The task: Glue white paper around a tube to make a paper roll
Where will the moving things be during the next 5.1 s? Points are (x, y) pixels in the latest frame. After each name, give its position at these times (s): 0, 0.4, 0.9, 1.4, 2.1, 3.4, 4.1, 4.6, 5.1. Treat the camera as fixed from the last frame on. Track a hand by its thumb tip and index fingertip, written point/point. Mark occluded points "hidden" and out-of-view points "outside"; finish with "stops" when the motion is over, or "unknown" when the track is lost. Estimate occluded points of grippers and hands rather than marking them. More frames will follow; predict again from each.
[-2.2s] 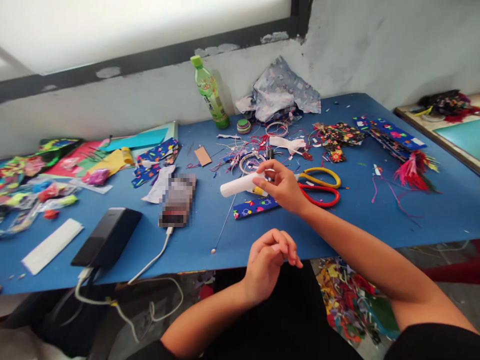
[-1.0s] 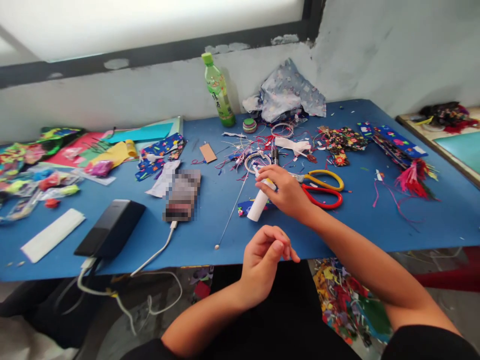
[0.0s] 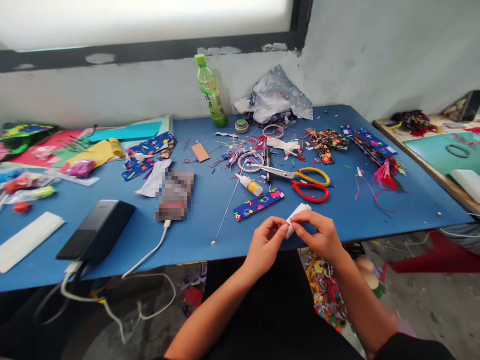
white paper tube: (297, 220) (297, 218) (297, 217) (296, 216) (295, 216) (296, 215) (296, 213) (295, 214) (244, 201)
left hand: (289, 225)/(290, 229) (290, 224)/(289, 230) (290, 224)/(289, 229) (288, 223)/(288, 228) (288, 226)/(289, 228) (287, 223)/(291, 218) (297, 233)/(298, 216) (292, 223)/(291, 214) (253, 215)/(254, 207)
right hand: (293, 223)/(289, 223) (292, 228)/(287, 230) (292, 226)/(290, 232) (289, 229)/(289, 230) (291, 230)/(290, 232) (294, 227)/(286, 224) (356, 260)/(351, 265) (356, 265)/(352, 271) (256, 187)/(253, 182)

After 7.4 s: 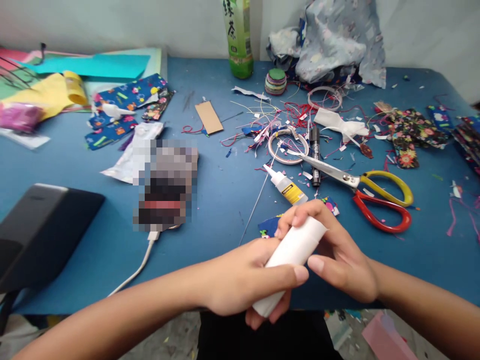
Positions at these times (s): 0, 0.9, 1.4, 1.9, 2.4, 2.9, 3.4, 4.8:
white paper tube: (289, 264) (288, 250) (291, 251) (286, 243) (282, 239) (284, 238) (288, 243) (292, 251)
left hand: (316, 272)/(290, 299) (301, 263)/(284, 274) (301, 264)/(285, 267) (304, 255)/(293, 258) (295, 251)/(283, 252) (296, 250)/(289, 253) (302, 252)/(297, 251) (309, 266)/(301, 260)
right hand: (302, 260)/(297, 230) (293, 253)/(294, 233) (292, 255)/(297, 238) (313, 236)/(309, 238) (304, 231)/(297, 234) (313, 228)/(309, 232) (395, 167)/(379, 186) (332, 214)/(322, 167)

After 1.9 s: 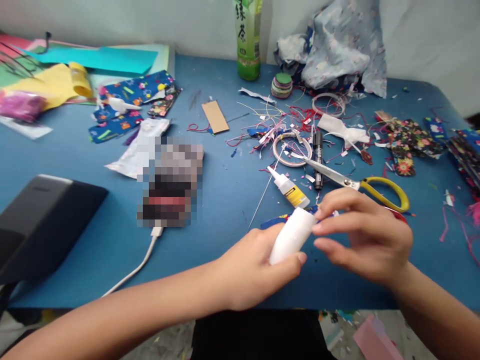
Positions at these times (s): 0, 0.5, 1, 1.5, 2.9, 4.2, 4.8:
white paper tube: (289, 244) (285, 239) (288, 238) (291, 243) (296, 251) (297, 246) (294, 243)
left hand: (307, 256)/(295, 258) (297, 251)/(285, 253) (299, 251)/(291, 253) (306, 253)/(300, 252) (313, 266)/(303, 260) (302, 256)/(295, 260) (305, 254)/(298, 253)
right hand: (317, 238)/(314, 238) (307, 232)/(300, 235) (316, 230)/(313, 233) (397, 175)/(382, 193) (336, 217)/(328, 172) (305, 241)/(308, 231) (348, 229)/(345, 211)

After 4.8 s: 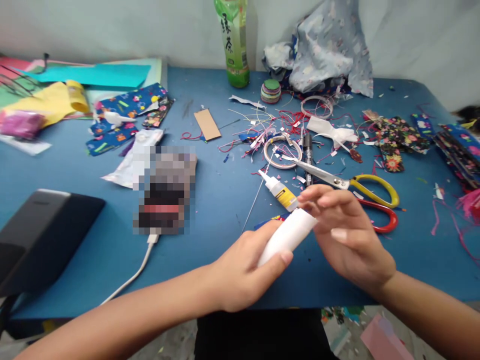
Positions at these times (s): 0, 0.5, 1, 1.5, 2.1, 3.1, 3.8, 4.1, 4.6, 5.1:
white paper tube: (285, 242) (280, 234) (271, 230) (275, 231) (278, 230) (283, 239) (284, 241) (282, 238) (280, 245) (281, 248)
left hand: (294, 252)/(289, 252) (292, 239)/(285, 249) (285, 240)/(285, 234) (293, 240)/(288, 233) (295, 235)/(289, 235) (297, 254)/(297, 227) (298, 257)/(299, 235) (297, 253)/(298, 238) (282, 238)/(315, 259) (285, 240)/(310, 259)
right hand: (330, 226)/(325, 209) (343, 218)/(352, 218) (319, 220)/(309, 232) (317, 213)/(316, 225) (312, 213)/(310, 222) (292, 235)/(291, 208) (326, 221)/(320, 213) (326, 210)/(327, 209) (305, 238)/(291, 208) (302, 236)/(293, 224)

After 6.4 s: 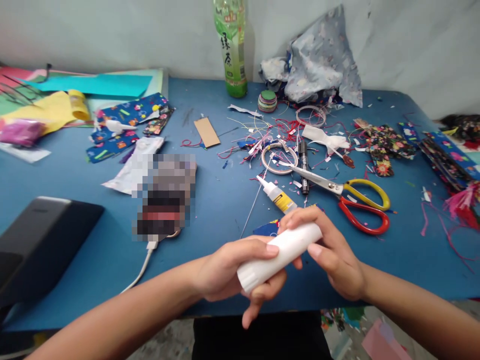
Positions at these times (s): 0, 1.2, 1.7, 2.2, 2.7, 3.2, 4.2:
white paper tube: (279, 256) (282, 260) (282, 256) (284, 255) (285, 251) (283, 255) (291, 265)
left hand: (280, 246)/(301, 271) (291, 255)/(296, 267) (291, 253)/(297, 262) (295, 253)/(296, 258) (293, 261)/(291, 258) (294, 253)/(295, 259) (298, 275)/(287, 280)
right hand: (308, 244)/(289, 230) (305, 246)/(296, 233) (306, 244)/(295, 230) (302, 238)/(295, 232) (296, 242)/(297, 238) (303, 235)/(294, 228) (306, 228)/(308, 243)

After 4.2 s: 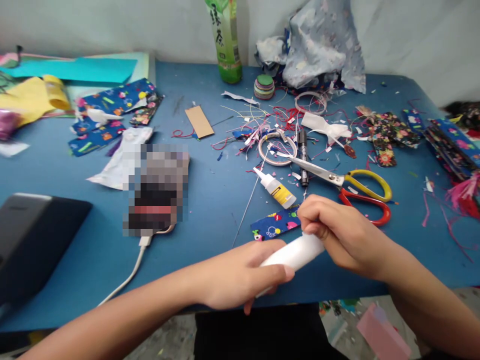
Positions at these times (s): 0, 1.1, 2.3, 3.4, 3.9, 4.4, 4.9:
white paper tube: (290, 260) (283, 241) (281, 240) (279, 239) (282, 242) (273, 229) (273, 227)
left hand: (298, 270)/(286, 274) (294, 252)/(286, 253) (292, 248)/(290, 247) (288, 252)/(284, 246) (286, 256)/(282, 235) (286, 238)/(281, 236) (286, 237)/(280, 236)
right hand: (306, 222)/(308, 237) (327, 199)/(346, 178) (301, 232)/(286, 202) (289, 234)/(283, 215) (289, 238)/(286, 225) (330, 213)/(327, 225) (370, 201)/(355, 228)

